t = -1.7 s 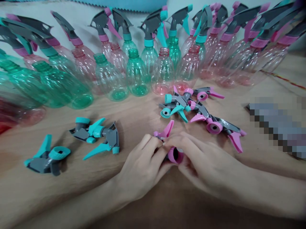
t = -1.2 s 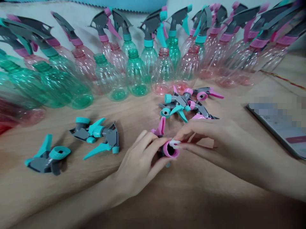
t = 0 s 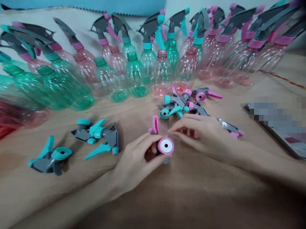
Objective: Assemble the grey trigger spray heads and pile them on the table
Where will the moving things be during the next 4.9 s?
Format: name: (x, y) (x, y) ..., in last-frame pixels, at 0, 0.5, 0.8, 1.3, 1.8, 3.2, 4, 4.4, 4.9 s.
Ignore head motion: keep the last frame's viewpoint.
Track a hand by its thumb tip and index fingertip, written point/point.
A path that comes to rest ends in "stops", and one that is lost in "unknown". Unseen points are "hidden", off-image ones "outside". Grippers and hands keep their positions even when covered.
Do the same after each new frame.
grey spray head with pink trigger: (163, 143) (148, 133) (148, 134) (150, 134) (152, 137) (154, 139) (148, 140) (88, 130) (74, 141)
grey spray head with pink trigger: (229, 127) (229, 127) (229, 127) (229, 127) (229, 127) (229, 127) (229, 127) (229, 127) (226, 138)
white ring washer: (166, 146) (151, 133) (151, 135) (153, 135) (155, 138) (157, 140) (148, 146) (77, 138) hidden
left hand: (165, 153)/(166, 142) (153, 141)/(151, 132) (152, 142)/(152, 133) (153, 143)/(153, 134) (155, 145)/(156, 135) (160, 148)/(159, 138) (149, 154)/(150, 141) (92, 146)/(86, 134) (132, 170)/(136, 169)
right hand: (177, 134)/(172, 136) (171, 141)/(169, 142) stops

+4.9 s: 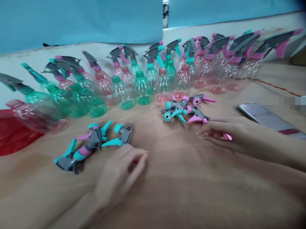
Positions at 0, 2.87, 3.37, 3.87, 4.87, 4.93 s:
grey spray head with pink trigger: (221, 134) (169, 139) (169, 139) (169, 143) (172, 144) (172, 144)
left hand: (142, 159)/(145, 159) (172, 133)/(170, 120) (170, 133)/(170, 122) (170, 134)/(171, 124) (177, 139)/(173, 131) (177, 138)/(174, 130)

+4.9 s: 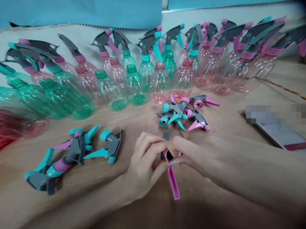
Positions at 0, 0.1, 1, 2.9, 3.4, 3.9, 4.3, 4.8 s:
grey spray head with pink trigger: (169, 159) (169, 159) (169, 156) (169, 158) (168, 157) (169, 157) (168, 157) (145, 176)
white ring washer: hidden hidden (171, 151) (172, 151) (171, 151) (171, 152) (171, 150) (147, 164)
left hand: (176, 161)/(172, 149) (176, 160)/(173, 148) (176, 158)/(173, 144) (180, 164)/(175, 145) (178, 161)/(173, 146) (178, 160)/(173, 146) (174, 156)/(173, 142) (152, 171)/(148, 153)

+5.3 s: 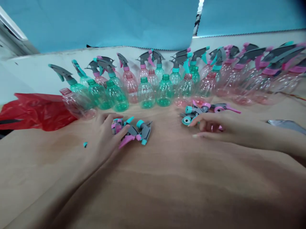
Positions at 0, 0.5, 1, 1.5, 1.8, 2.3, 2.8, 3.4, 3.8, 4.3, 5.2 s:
grey spray head with pink trigger: (125, 130) (135, 154) (135, 154) (131, 148) (133, 142) (137, 141) (139, 136) stops
grey spray head with pink trigger: (215, 124) (215, 124) (215, 124) (215, 124) (215, 124) (215, 124) (215, 124) (219, 132) (199, 150) (194, 161) (182, 156)
grey spray head with teal trigger: (86, 144) (86, 144) (86, 144) (92, 144) (102, 150) (118, 150) (107, 149) stops
grey spray head with teal trigger: (145, 131) (145, 131) (145, 131) (146, 130) (147, 126) (146, 124) (148, 121) stops
white ring washer: hidden hidden hidden hidden hidden hidden hidden (213, 128) hidden hidden (190, 147)
left hand: (129, 123)/(124, 117) (175, 147)/(179, 143) (155, 130)/(155, 125) (121, 148)/(116, 130) (128, 154)/(125, 139) (128, 145)/(125, 136) (148, 150)/(151, 141) (210, 167)/(215, 165) (194, 150)/(198, 142) (192, 152)/(189, 146) (189, 151)/(190, 141)

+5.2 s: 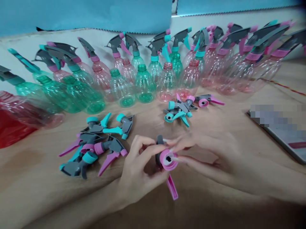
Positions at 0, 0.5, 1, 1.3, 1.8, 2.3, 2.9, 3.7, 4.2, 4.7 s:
white ring washer: (168, 159) (163, 156) (166, 157) (167, 158) (172, 158) (178, 159) (175, 155) (170, 155) (171, 155) (173, 160)
left hand: (169, 161)/(169, 150) (167, 157)/(165, 147) (165, 155)/(167, 148) (165, 157)/(167, 152) (170, 160)/(172, 150) (171, 158)/(169, 148) (174, 162)/(169, 151) (176, 165)/(171, 151) (175, 161)/(171, 151) (179, 168)/(174, 154)
right hand: (182, 161)/(171, 154) (181, 184)/(164, 157) (176, 174)/(170, 164) (175, 170)/(172, 163) (174, 171)/(177, 174) (172, 171)/(178, 166) (179, 163)/(179, 155) (184, 159)/(179, 160) (182, 160)/(179, 159) (185, 167)/(179, 167)

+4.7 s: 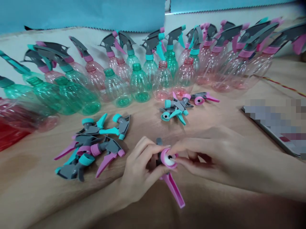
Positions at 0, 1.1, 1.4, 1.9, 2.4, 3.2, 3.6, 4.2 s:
grey spray head with pink trigger: (166, 162) (166, 161) (165, 162) (164, 163) (165, 164) (88, 147) (95, 146) (107, 146)
left hand: (176, 166)/(171, 152) (175, 165)/(170, 150) (170, 160)/(167, 153) (168, 159)/(163, 156) (170, 164)/(171, 150) (77, 150)/(69, 134) (130, 158)/(129, 143) (186, 161)/(196, 159)
right hand: (181, 164)/(175, 165) (178, 161)/(182, 165) (175, 162)/(177, 167) (174, 164)/(171, 165) (178, 165)/(174, 164) (184, 124)/(178, 119) (186, 121)/(184, 112) (166, 108)/(167, 101)

